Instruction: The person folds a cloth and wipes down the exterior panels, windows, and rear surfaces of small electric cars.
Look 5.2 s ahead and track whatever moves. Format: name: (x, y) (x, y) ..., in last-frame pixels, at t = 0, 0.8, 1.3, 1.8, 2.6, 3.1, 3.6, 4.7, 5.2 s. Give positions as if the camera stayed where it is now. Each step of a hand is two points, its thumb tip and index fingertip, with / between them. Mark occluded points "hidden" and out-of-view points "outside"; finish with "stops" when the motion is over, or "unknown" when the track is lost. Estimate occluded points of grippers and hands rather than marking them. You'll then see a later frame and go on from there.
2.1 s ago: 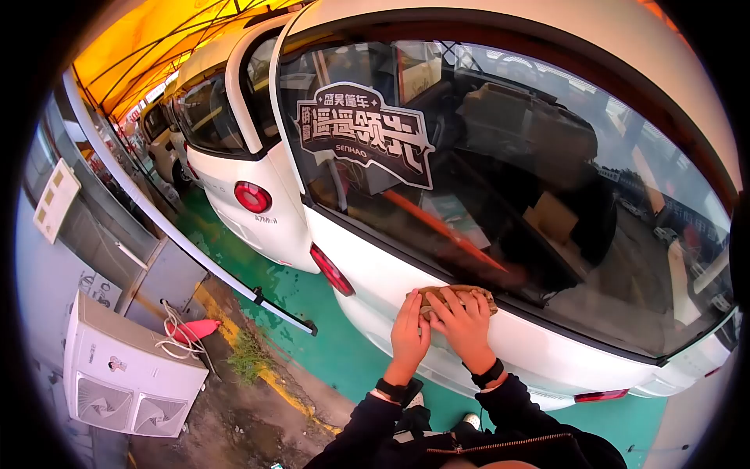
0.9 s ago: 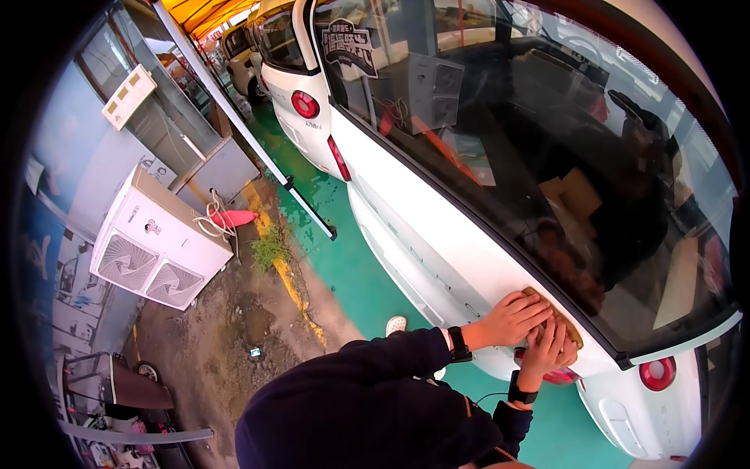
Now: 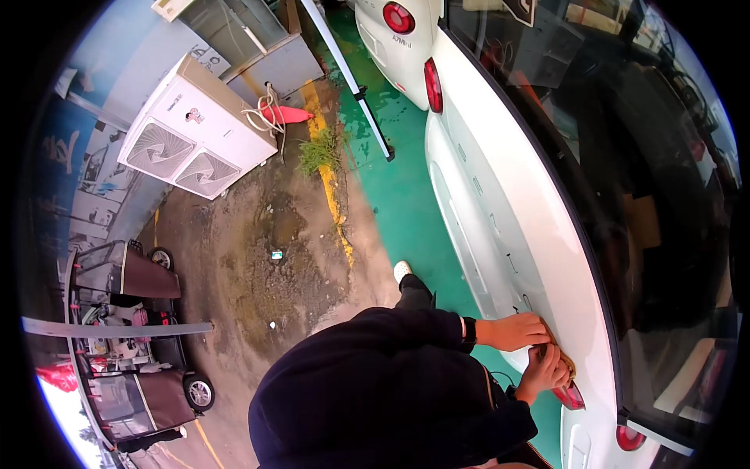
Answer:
brown cleaning cloth: (555, 354) (368, 195) (342, 158) (318, 1) (337, 44) (317, 25) (319, 46) (321, 333) (311, 399)
left hand: (531, 342)/(545, 340) (361, 205)/(362, 199) (329, 162)/(331, 157) (308, 15)/(306, 8) (325, 54)/(326, 48) (310, 28)/(309, 22) (307, 60)/(305, 54) (327, 337)/(317, 328) (313, 413)/(306, 394)
right hand: (539, 343)/(551, 347) (380, 201)/(380, 189) (348, 156)/(350, 146) (326, 12)/(331, 3) (339, 61)/(342, 56) (320, 33)/(328, 30) (317, 61)/(319, 55) (324, 298)/(316, 307) (302, 381)/(296, 403)

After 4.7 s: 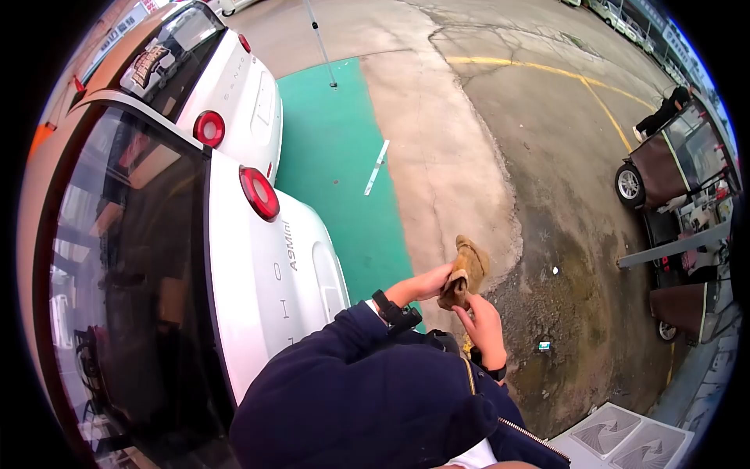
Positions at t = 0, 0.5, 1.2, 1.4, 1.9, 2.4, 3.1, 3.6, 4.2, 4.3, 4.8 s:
brown cleaning cloth: (465, 273) (489, 198) (420, 95) (389, 79) (355, 61) (305, 34) (215, 58) (220, 60) (240, 41) (248, 33) outside
left hand: (462, 268)/(474, 277) (487, 182)/(497, 203) (423, 86)/(425, 100) (389, 77)/(388, 82) (347, 58)/(352, 56) (300, 37)/(299, 27) (217, 62)/(207, 62) (227, 59)/(219, 60) (247, 41)/(242, 37) (254, 35)/(251, 30) outside
right hand: (456, 310)/(465, 302) (497, 218)/(503, 193) (415, 106)/(415, 104) (383, 92)/(383, 97) (354, 76)/(350, 78) (308, 43)/(302, 43) (216, 64)/(215, 60) (225, 59)/(225, 57) (246, 41)/(245, 40) (253, 36)/(252, 35) outside

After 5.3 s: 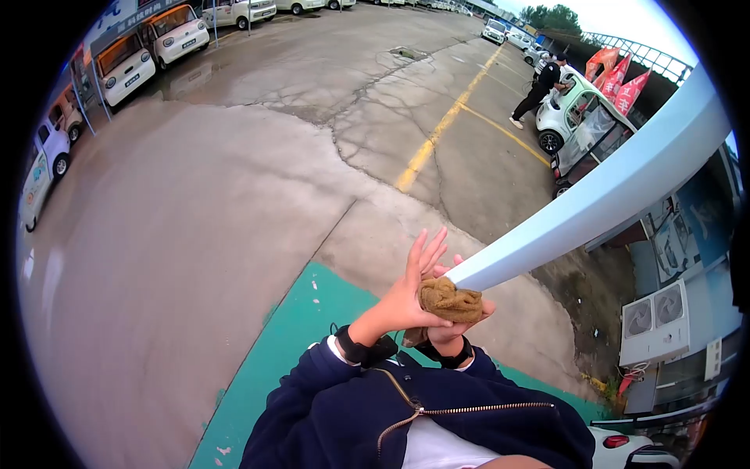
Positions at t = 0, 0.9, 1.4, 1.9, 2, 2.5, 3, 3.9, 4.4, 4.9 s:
brown cleaning cloth: (449, 301) (447, 313) (434, 297) (301, 432) (312, 458) hidden outside outside outside (326, 445)
left hand: (449, 316)/(438, 241) (440, 332)/(459, 280) (423, 298)/(442, 288) (321, 423)/(333, 412) (313, 455)/(332, 447) unknown
right hand: (456, 320)/(466, 270) (451, 335)/(470, 313) (441, 316)/(463, 300) (311, 436)/(315, 444) (302, 463)/outside unknown

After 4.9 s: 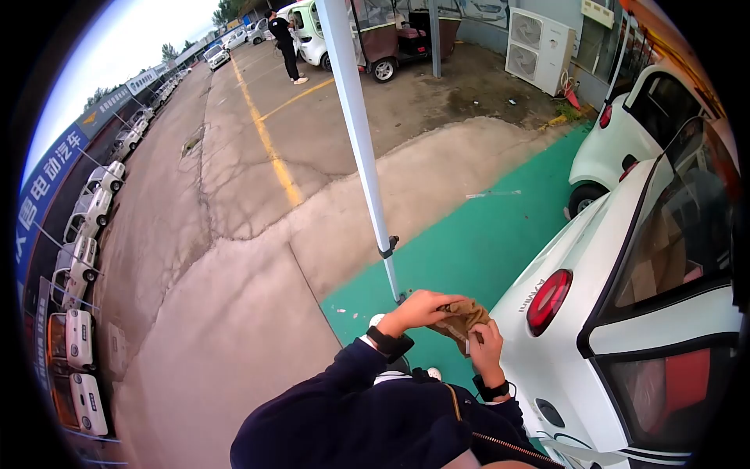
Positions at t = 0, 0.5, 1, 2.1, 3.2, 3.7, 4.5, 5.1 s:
brown cleaning cloth: (462, 320) (358, 157) (369, 240) (379, 296) (484, 373) (544, 421) (611, 372) (592, 367)
left hand: (449, 312)/(466, 296) (356, 170)/(348, 153) (366, 236)/(362, 229) (392, 297)/(394, 300) (484, 355)/(487, 353) (523, 409)/(527, 400) (600, 346)/(607, 334) (566, 355)/(569, 337)
right hand: (468, 331)/(470, 331) (365, 175)/(363, 172) (378, 235)/(379, 235) (385, 283)/(379, 275) (494, 373)/(502, 358) (497, 402)/(519, 393) (600, 370)/(613, 366) (581, 359)/(600, 356)

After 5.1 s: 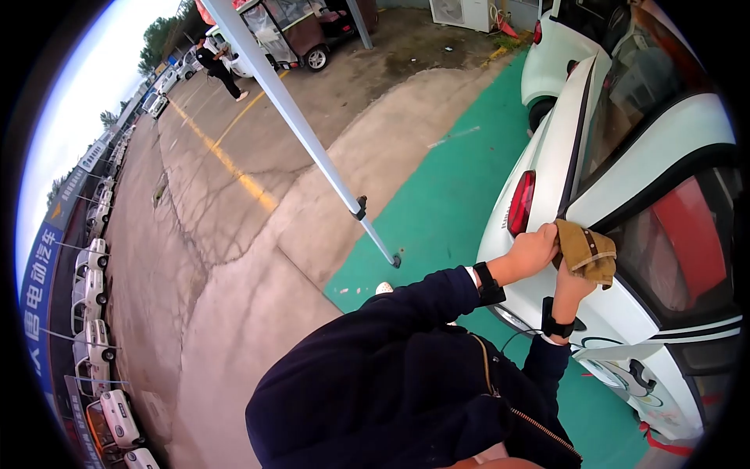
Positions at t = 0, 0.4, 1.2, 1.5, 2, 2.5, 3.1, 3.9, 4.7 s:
brown cleaning cloth: (585, 252) (498, 308) (523, 299) (508, 313) (528, 282) (593, 271) (575, 250) (515, 280) (480, 327)
left hand: (553, 247)/(549, 229) (507, 288)/(506, 278) (521, 296)/(523, 265) (497, 322)/(508, 306) (521, 297)/(548, 272) (560, 283)/(596, 280) (552, 266)/(568, 243) (485, 300)/(511, 279) (460, 329)/(485, 320)
right hand: (571, 247)/(588, 238) (505, 311)/(514, 307) (545, 281)/(553, 272) (537, 311)/(538, 297) (515, 343)/(546, 315) (580, 267)/(600, 266) (573, 243)/(587, 240) (519, 285)/(520, 278) (458, 328)/(462, 308)

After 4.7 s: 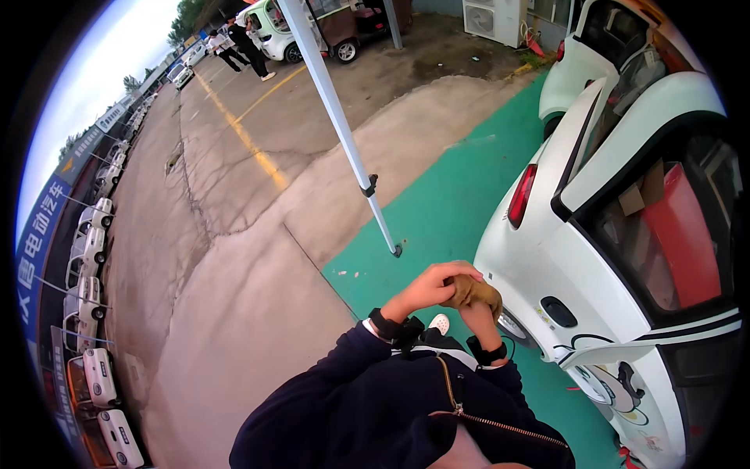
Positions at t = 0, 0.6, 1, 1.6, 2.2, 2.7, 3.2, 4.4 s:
brown cleaning cloth: (472, 294) (504, 402) (553, 400) (592, 385) (596, 393) (564, 394) (572, 396) (628, 373)
left hand: (453, 288)/(478, 278) (463, 402)/(492, 395) (510, 413)/(533, 402) (591, 381)/(590, 371) (593, 393)/(589, 386) (564, 400)/(559, 395) (572, 401)/(567, 398) (613, 387)/(624, 380)
right hand: (451, 299)/(456, 280) (485, 410)/(490, 392) (541, 413)/(548, 397) (631, 387)/(640, 382) (619, 374)/(627, 383) (620, 373)/(628, 381) (619, 375)/(629, 381) (626, 387)/(635, 379)

